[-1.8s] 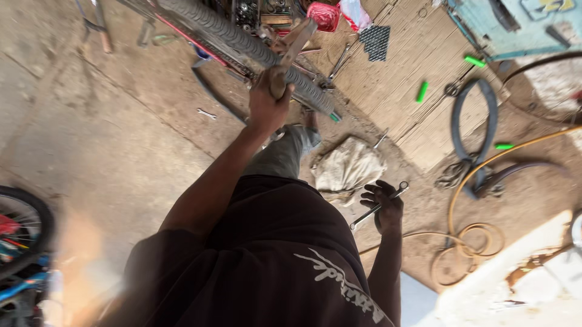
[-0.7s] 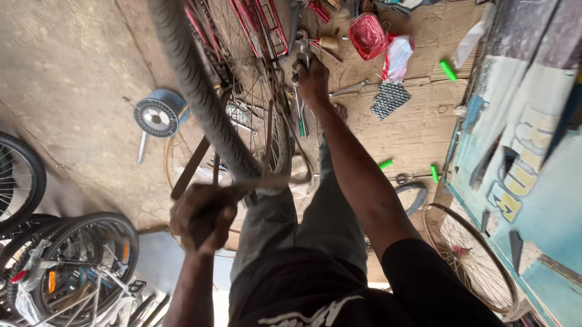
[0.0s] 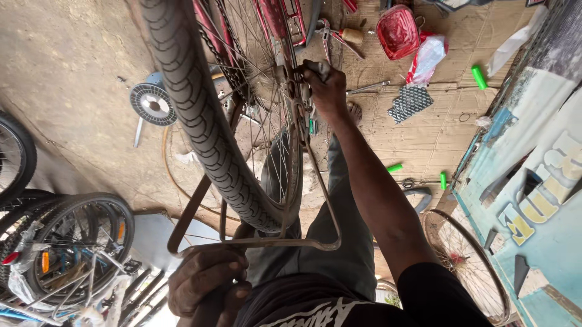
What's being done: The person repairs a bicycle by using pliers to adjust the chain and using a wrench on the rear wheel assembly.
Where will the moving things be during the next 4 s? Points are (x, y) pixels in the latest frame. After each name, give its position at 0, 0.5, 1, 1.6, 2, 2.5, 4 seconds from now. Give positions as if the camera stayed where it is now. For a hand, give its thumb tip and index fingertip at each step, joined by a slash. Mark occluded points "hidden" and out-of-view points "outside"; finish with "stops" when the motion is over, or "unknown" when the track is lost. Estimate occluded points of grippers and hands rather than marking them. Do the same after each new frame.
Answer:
red bicycle: (246, 100) (240, 99) (240, 104) (244, 109) (236, 93) (240, 113) (246, 91)
silver combination wrench: (323, 71) (331, 57) (315, 57) (324, 55) (333, 136) (312, 98) (334, 37)
wooden-handled hammer: (218, 286) (228, 281) (228, 277) (229, 281) (229, 271) (228, 285) (240, 251)
left hand: (252, 280)/(233, 267) (260, 284)/(246, 277) (259, 282)/(246, 276) (265, 284)/(247, 274) (258, 273)/(243, 270) (253, 276)/(242, 272) (272, 288)/(258, 280)
right hand: (306, 73)/(305, 71) (312, 67)/(312, 62) (312, 59)/(307, 52) (312, 58)/(309, 48) (328, 114)/(325, 110) (308, 98)/(307, 92) (318, 57)/(319, 38)

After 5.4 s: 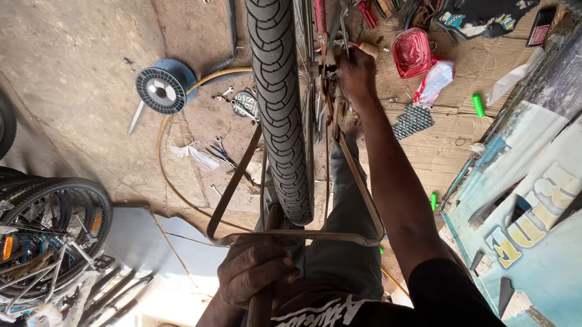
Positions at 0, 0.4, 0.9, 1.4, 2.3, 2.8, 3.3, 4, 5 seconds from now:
red bicycle: (286, 100) (289, 92) (291, 92) (296, 91) (294, 90) (294, 84) (301, 88) (305, 83) (299, 28)
silver combination wrench: (346, 38) (355, 37) (348, 33) (368, 35) (354, 39) (346, 47) (346, 40) (382, 37) (411, 204)
wooden-handled hammer: (266, 263) (268, 259) (271, 251) (271, 244) (275, 248) (273, 244) (274, 243) (275, 244) (400, 220)
left hand: (303, 272)/(286, 265) (305, 270)/(289, 262) (307, 270)/(292, 265) (305, 275)/(294, 269) (309, 275)/(296, 270) (307, 277)/(296, 264) (307, 277)/(295, 271) (309, 265)/(299, 265) (429, 279)/(454, 262)
right hand: (335, 53)/(338, 59) (334, 61)/(335, 56) (343, 53)/(341, 51) (356, 53)/(347, 48) (339, 64)/(337, 55) (338, 58)/(337, 55) (346, 54)/(343, 50) (362, 55)/(361, 64) (387, 201)/(378, 192)

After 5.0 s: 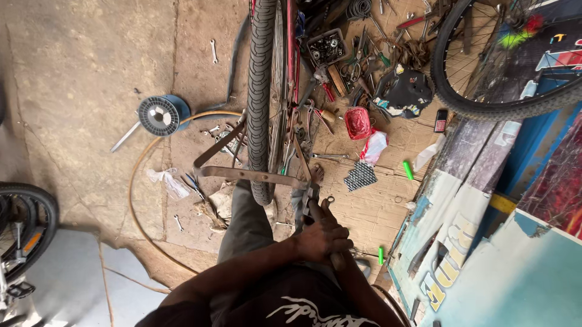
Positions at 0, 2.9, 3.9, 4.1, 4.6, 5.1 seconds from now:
red bicycle: (268, 91) (252, 122) (289, 112) (282, 112) (263, 123) (256, 121)
silver combination wrench: (326, 205) (314, 135) (314, 135) (314, 135) (314, 135) hidden
wooden-handled hammer: (320, 221) (298, 151) (317, 171) (306, 153) (307, 140) (319, 143)
left hand: (335, 263)/(349, 245) (238, 35)/(245, 43) (282, 39)/(282, 47) (272, 37)/(266, 42) (259, 46)/(264, 54) (256, 39)/(260, 48)
right hand: (314, 209)/(309, 204) (302, 149)/(295, 153) (310, 159)/(300, 157) (309, 162)/(299, 159) (307, 149)/(297, 146) (316, 141)/(316, 143)

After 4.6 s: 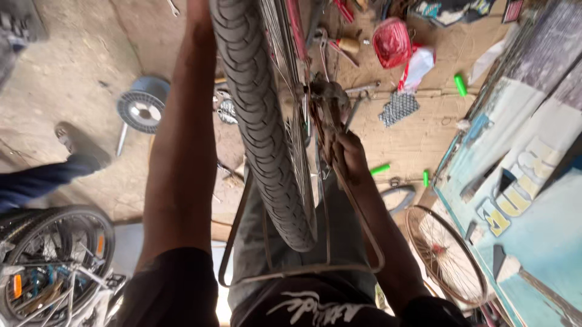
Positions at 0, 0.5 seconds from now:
wooden-handled hammer: (335, 118) (343, 96)
left hand: outside/(238, 4) outside
right hand: (339, 132)/(324, 129) (339, 96)/(340, 96)

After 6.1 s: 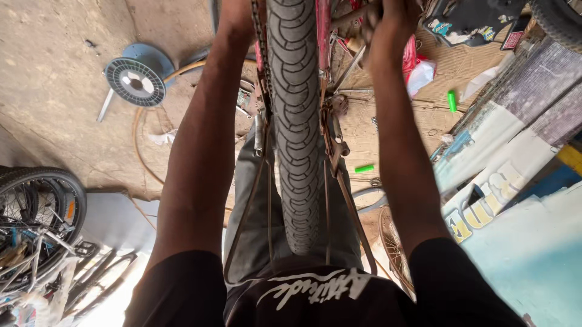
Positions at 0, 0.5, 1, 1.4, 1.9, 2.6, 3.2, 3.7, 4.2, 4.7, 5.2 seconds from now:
red bicycle: hidden hidden hidden (282, 75) (300, 97) (281, 39) outside (207, 52) (199, 105) outside outside
silver combination wrench: (350, 68) (345, 93) (335, 94) (352, 80) (348, 43) (338, 27) (380, 35) (320, 53) (261, 101) (261, 92) (232, 121)
right hand: outside/(380, 2) (392, 68)/(375, 72) (370, 96)/(362, 99) (338, 67)/(340, 63) (348, 38)/(356, 36) outside (373, 82)/(368, 87) (291, 77)/(304, 70) (261, 107)/(266, 92) (272, 100)/(275, 94) (253, 118)/(255, 103)

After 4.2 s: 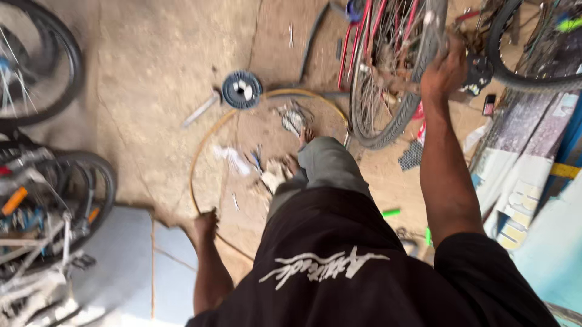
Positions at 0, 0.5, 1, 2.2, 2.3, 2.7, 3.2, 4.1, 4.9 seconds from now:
red bicycle: (391, 55) outside outside outside outside outside outside outside outside
silver combination wrench: (442, 44) (431, 50) (409, 64) outside outside outside (409, 5) outside outside
left hand: (216, 203)/(218, 209) (258, 115)/(247, 111) outside outside outside outside outside outside outside
right hand: (444, 45)/(446, 39) (440, 51)/(438, 52) (422, 64)/(424, 57) outside outside outside (407, 15)/(411, 7) outside/(377, 6) (370, 2)/(388, 15)

